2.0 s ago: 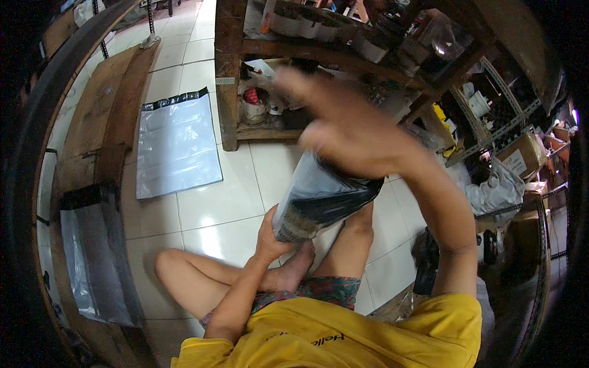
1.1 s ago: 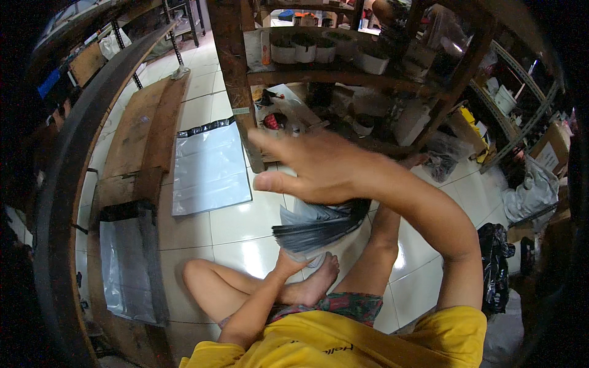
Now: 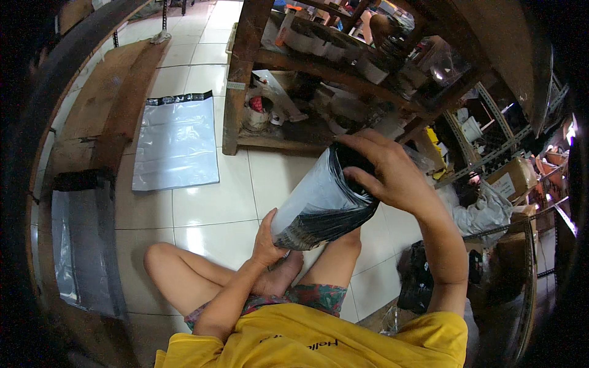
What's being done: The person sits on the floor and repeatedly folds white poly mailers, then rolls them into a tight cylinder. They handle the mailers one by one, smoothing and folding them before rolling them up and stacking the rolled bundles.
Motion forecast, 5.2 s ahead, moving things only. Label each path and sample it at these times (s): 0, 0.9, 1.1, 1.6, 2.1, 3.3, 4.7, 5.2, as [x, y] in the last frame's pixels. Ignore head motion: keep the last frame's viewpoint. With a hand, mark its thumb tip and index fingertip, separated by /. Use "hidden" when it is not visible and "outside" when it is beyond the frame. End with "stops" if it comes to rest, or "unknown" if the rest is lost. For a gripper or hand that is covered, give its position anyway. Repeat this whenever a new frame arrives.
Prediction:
stack of white poly mailers with black flaps: [322, 201] [325, 207] [327, 208] [327, 212] [325, 203] [327, 215] [334, 203] [335, 209]
left hand: [293, 244]/[275, 209] [294, 239]/[274, 209] [294, 239]/[274, 209] [296, 241]/[273, 209] [299, 238]/[268, 209] [298, 243]/[272, 214] [310, 239]/[281, 213] [305, 240]/[283, 217]
right hand: [352, 171]/[346, 139] [364, 175]/[354, 164] [360, 181]/[354, 168] [359, 187]/[343, 164] [347, 171]/[337, 143] [367, 203]/[353, 177] [364, 175]/[345, 135] [371, 174]/[363, 140]

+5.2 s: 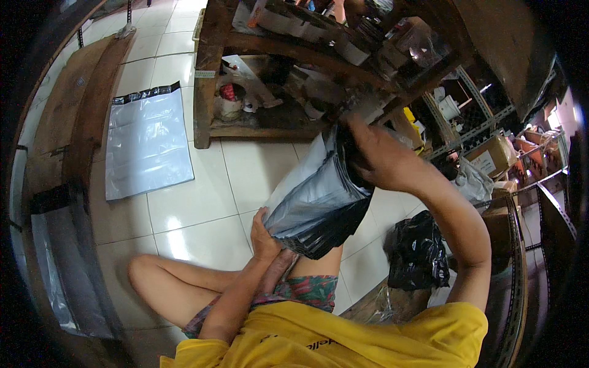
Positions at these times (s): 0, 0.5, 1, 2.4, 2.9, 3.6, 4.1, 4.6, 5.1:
stack of white poly mailers with black flaps: [318, 198] [316, 215] [308, 186] [258, 205] [250, 207] [262, 219] [258, 221] [254, 215] [252, 219]
left hand: [287, 230]/[262, 209] [285, 223]/[264, 204] [285, 225]/[274, 206] [275, 235]/[274, 217] [221, 217]/[217, 196] [252, 247]/[230, 250] [237, 244]/[219, 241] [256, 254]/[248, 253] [238, 255]/[226, 256]
right hand: [357, 161]/[347, 125] [329, 119]/[320, 80] [343, 154]/[342, 97] [274, 215]/[275, 214] [274, 207]/[279, 202] [296, 195]/[296, 187] [296, 195]/[294, 188] [279, 177]/[274, 170] [268, 171]/[263, 161]

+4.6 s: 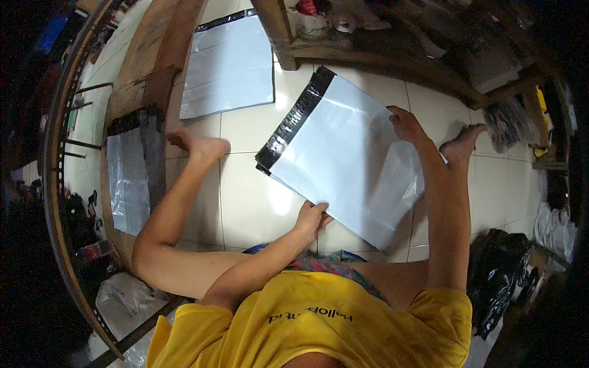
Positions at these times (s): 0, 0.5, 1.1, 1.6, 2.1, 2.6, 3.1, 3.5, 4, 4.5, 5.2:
stack of white poly mailers with black flaps: [345, 156] [339, 158] [342, 157] [359, 160] [355, 161] [344, 166] [341, 166] [339, 162] stops
left hand: [326, 201]/[321, 197] [308, 196]/[297, 192] [283, 181]/[273, 178] [298, 126]/[288, 120] [297, 124]/[293, 118] [271, 148]/[266, 139] [273, 149]/[263, 136] [271, 150]/[257, 135] [368, 218]/[369, 188] [306, 185]/[295, 160] [354, 208]/[352, 181]
right hand: [387, 120]/[383, 111] [376, 110]/[372, 98] [392, 123]/[402, 113] [416, 199]/[421, 200] [413, 197]/[421, 197] [412, 175]/[419, 166] [410, 178]/[424, 169] [377, 199]/[400, 180] [380, 200]/[397, 179] [380, 206]/[396, 187] [370, 214]/[388, 192]

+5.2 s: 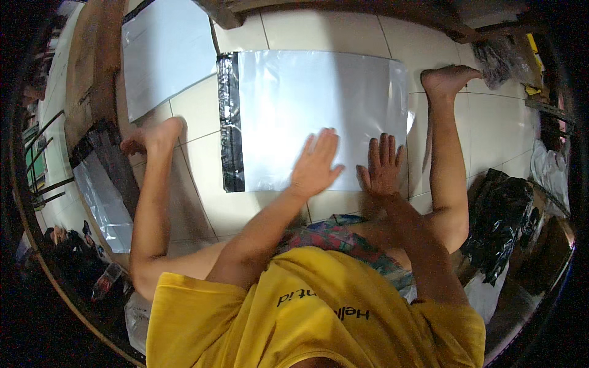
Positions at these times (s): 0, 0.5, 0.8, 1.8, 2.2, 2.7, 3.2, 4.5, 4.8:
stack of white poly mailers with black flaps: [313, 120] [313, 120] [313, 120] [313, 120] [311, 119] [319, 119] [317, 127] [269, 152] [280, 147]
left hand: [341, 165]/[333, 135] [287, 152]/[273, 125] [302, 143]/[291, 117] [271, 83]/[253, 58] [244, 115]/[226, 113] [247, 111]/[247, 109] [269, 130]/[262, 126] [271, 118]/[281, 115] [292, 113]/[276, 115]
right hand: [359, 167]/[375, 140] [374, 111]/[386, 86] [365, 99]/[380, 71] [387, 94]/[404, 73] [399, 114]/[408, 112] [401, 115]/[411, 101] [365, 112]/[375, 91] [306, 148]/[313, 123] [304, 106]/[310, 100]

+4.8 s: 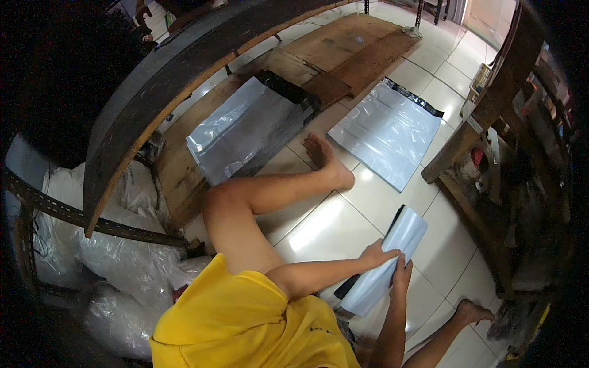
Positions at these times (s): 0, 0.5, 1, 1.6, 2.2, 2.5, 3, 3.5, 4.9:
stack of white poly mailers with black flaps: [383, 260] [451, 271] [441, 259] [432, 261] [449, 263] [432, 270] [439, 270] [443, 272] [447, 276]
left hand: [400, 253]/[384, 242] [421, 288]/[427, 248] [398, 269]/[409, 238] [401, 267]/[412, 237] [402, 271]/[424, 244] [397, 264]/[418, 235] [406, 272]/[424, 239] [407, 277]/[428, 239] [415, 276]/[434, 249]
right hand: [404, 255]/[405, 255] [455, 292]/[455, 277] [423, 249]/[468, 207] [442, 251]/[486, 208] [416, 248]/[465, 198] [446, 239]/[493, 197] [468, 210]/[499, 177] [473, 215]/[503, 183] [479, 314]/[503, 311]

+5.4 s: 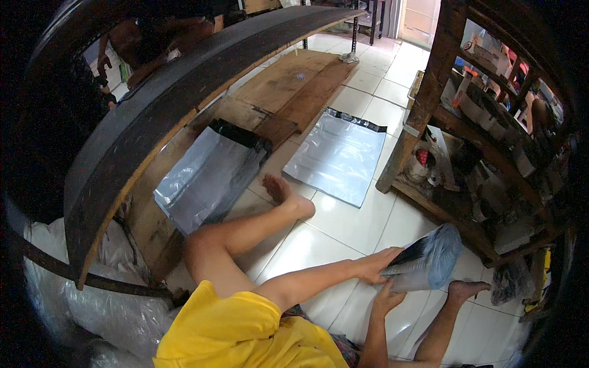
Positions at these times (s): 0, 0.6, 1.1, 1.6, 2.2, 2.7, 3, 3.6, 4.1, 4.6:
stack of white poly mailers with black flaps: [423, 261] [431, 250] [430, 258] [398, 270] [399, 270] [407, 277] [410, 281] [399, 274] [402, 274] [391, 271]
left hand: [390, 279]/[408, 250] [411, 252]/[417, 250] [405, 249]/[407, 247] [378, 260]/[378, 260] [382, 261]/[381, 260] [377, 257]/[377, 256] [373, 256]/[372, 254] [362, 243]/[360, 240] [363, 239]/[358, 236] [349, 235]/[343, 231]
right hand: [391, 279]/[402, 275] [453, 266]/[466, 255] [464, 267]/[477, 262] [414, 283]/[429, 277] [415, 284]/[421, 271] [417, 287]/[428, 272] [426, 294]/[434, 283] [437, 296]/[441, 301] [443, 295]/[447, 299] [430, 295]/[437, 296]

